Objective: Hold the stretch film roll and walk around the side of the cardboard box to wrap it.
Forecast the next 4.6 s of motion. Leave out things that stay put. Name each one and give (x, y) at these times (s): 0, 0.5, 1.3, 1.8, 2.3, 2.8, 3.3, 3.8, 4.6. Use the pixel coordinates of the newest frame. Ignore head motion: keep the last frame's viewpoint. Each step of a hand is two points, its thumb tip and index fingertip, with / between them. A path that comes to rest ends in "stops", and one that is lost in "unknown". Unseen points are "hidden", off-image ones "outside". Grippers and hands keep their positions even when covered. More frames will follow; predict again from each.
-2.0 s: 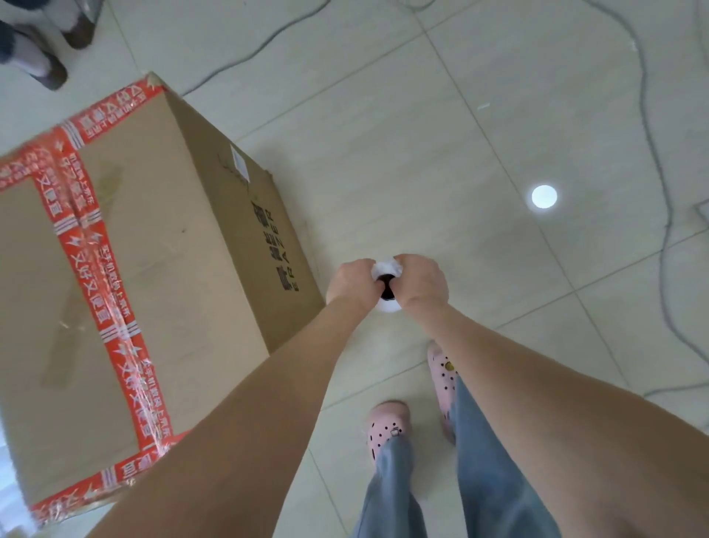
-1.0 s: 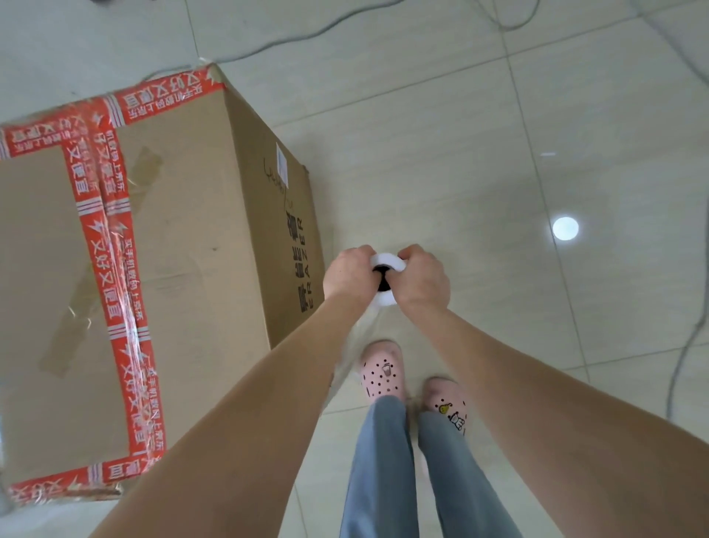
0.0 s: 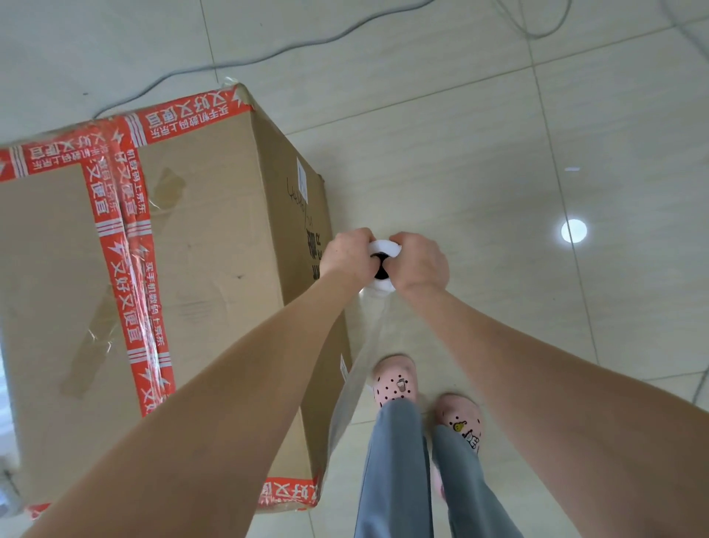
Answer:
white stretch film roll: (382, 266) (356, 238) (364, 190) (360, 159) (346, 126) (327, 93) (284, 78) (261, 85) (225, 80)
left hand: (366, 253)/(371, 247) (344, 236)/(331, 235) (349, 187)/(343, 189) (338, 148)/(342, 155) (327, 119)/(331, 104) (303, 79)/(307, 80) (265, 73)/(264, 75) (243, 72)/(252, 58) (212, 81)/(209, 92)
right hand: (401, 262)/(391, 259) (372, 234)/(367, 225) (376, 175)/(376, 158) (373, 147)/(363, 143) (343, 125)/(352, 129) (333, 83)/(344, 75) (283, 78)/(289, 84) (260, 71)/(274, 60) (221, 75)/(236, 77)

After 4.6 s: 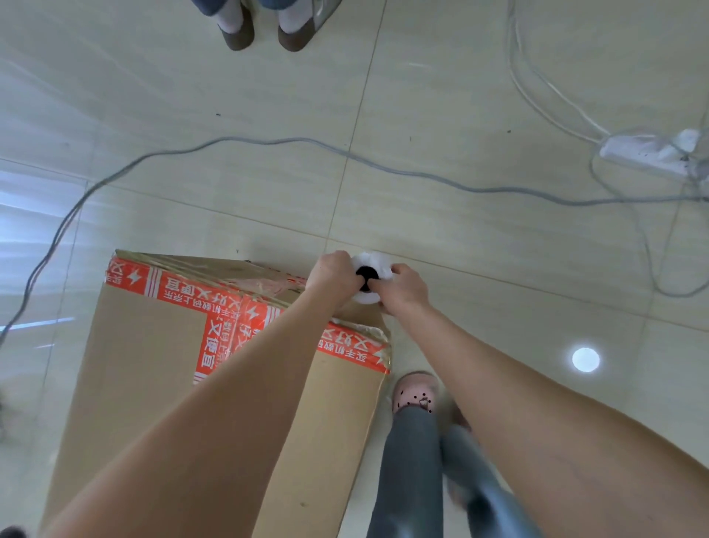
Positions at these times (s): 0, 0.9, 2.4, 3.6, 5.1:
white stretch film roll: (368, 277) (354, 246) (304, 197) (212, 210) (166, 216)
left hand: (356, 275)/(347, 274) (340, 240)/(339, 217) (292, 200)/(279, 205) (202, 217)/(191, 219) (151, 222)/(158, 225)
right hand: (369, 282)/(378, 274) (358, 246)/(357, 239) (313, 186)/(307, 174) (210, 208)/(223, 193) (161, 206)/(157, 203)

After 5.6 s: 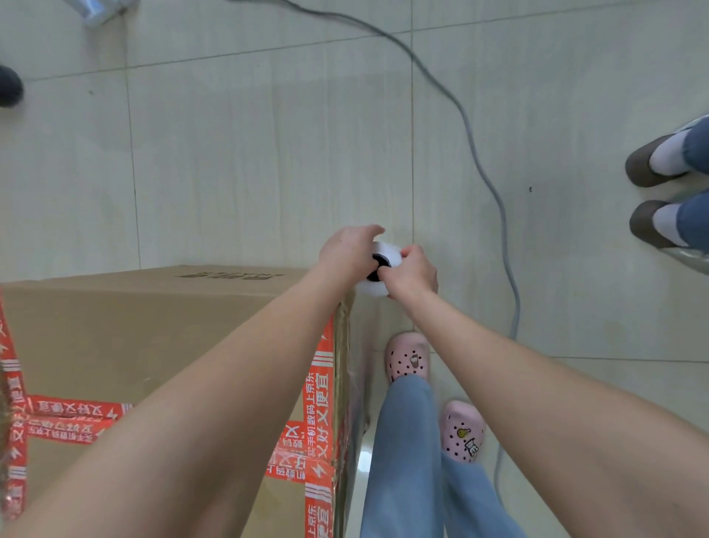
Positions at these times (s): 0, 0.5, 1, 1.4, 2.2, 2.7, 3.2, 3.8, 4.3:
white stretch film roll: (379, 267) (329, 247) (311, 236) (293, 212) (270, 199) (234, 210) (221, 208) (189, 208) (166, 212)
left hand: (369, 257)/(377, 233) (318, 247)/(309, 252) (293, 225)/(290, 221) (280, 212)/(270, 200) (253, 206)/(247, 196) (224, 220)/(220, 221) (197, 214)/(202, 213) (168, 213)/(172, 211) (147, 221)/(146, 219)
right hand: (383, 268)/(398, 254) (333, 237)/(351, 218) (320, 224)/(316, 207) (298, 200)/(300, 185) (272, 187)/(275, 174) (235, 189)/(226, 187) (220, 192)/(216, 195) (184, 192)/(180, 193) (159, 200)/(155, 200)

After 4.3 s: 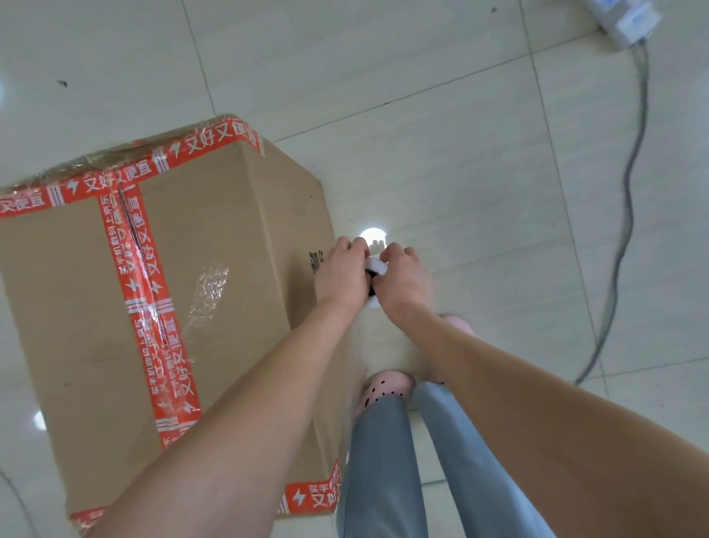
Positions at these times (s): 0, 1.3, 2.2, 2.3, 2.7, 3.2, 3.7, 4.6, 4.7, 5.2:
white stretch film roll: (373, 281) (365, 215) (335, 163) (335, 157) (328, 145) (309, 122) (289, 101) (260, 89) (254, 89) (246, 85)
left hand: (359, 265)/(361, 254) (351, 209)/(345, 193) (321, 143)/(322, 138) (316, 136)/(318, 134) (308, 127)/(312, 116) (288, 114)/(283, 108) (273, 92)/(266, 93) (246, 93)/(243, 95) (243, 95)/(241, 98) (239, 93)/(233, 100)
right hand: (385, 274)/(384, 255) (376, 209)/(378, 195) (340, 150)/(342, 142) (342, 140)/(339, 133) (336, 139)/(344, 127) (314, 114)/(331, 102) (290, 79)/(283, 77) (265, 68)/(258, 65) (256, 66)/(250, 60) (247, 70)/(252, 61)

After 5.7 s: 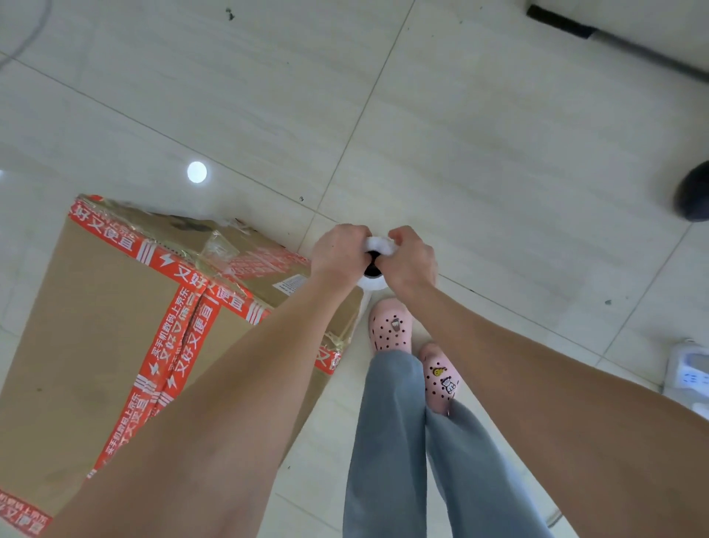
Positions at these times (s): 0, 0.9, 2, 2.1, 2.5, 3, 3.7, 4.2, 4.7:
white stretch film roll: (373, 263) (344, 221) (276, 181) (269, 182) (259, 175) (229, 169) (213, 166) (186, 164) (162, 160)
left hand: (359, 245)/(363, 243) (329, 204)/(334, 209) (255, 182)/(257, 182) (252, 186)/(249, 188) (237, 171)/(247, 168) (216, 174)/(216, 179) (188, 163)/(196, 162) (172, 167)/(167, 173) (145, 163)/(144, 165)
right hand: (383, 254)/(390, 234) (349, 213)/(352, 196) (270, 171)/(291, 157) (264, 177)/(289, 165) (257, 166)/(262, 152) (226, 160)/(234, 146) (208, 150)/(203, 146) (183, 157)/(191, 149) (162, 146)/(165, 144)

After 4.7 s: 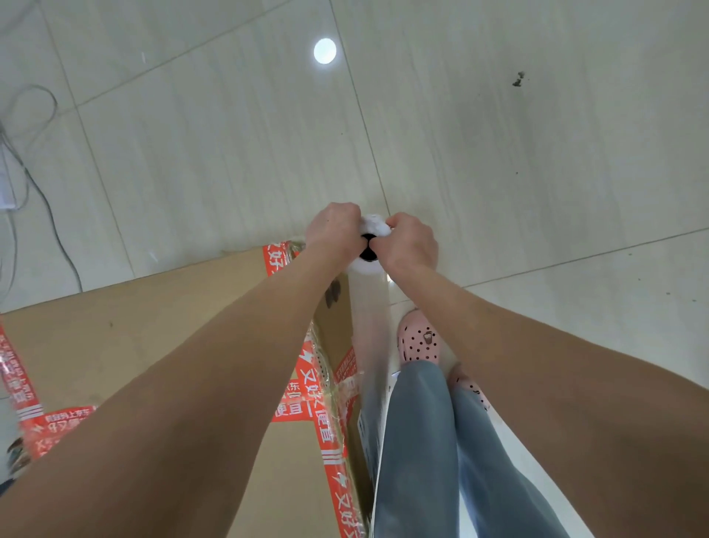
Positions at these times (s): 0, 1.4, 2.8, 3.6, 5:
white stretch film roll: (369, 245) (321, 215) (275, 188) (228, 190) (150, 175)
left hand: (353, 232)/(350, 232) (309, 202)/(319, 205) (253, 188)/(264, 183) (216, 192)/(216, 184) (145, 185)/(153, 186)
right hand: (381, 241)/(382, 232) (327, 207)/(336, 189) (274, 181)/(286, 168) (226, 176)/(237, 169) (142, 166)/(147, 161)

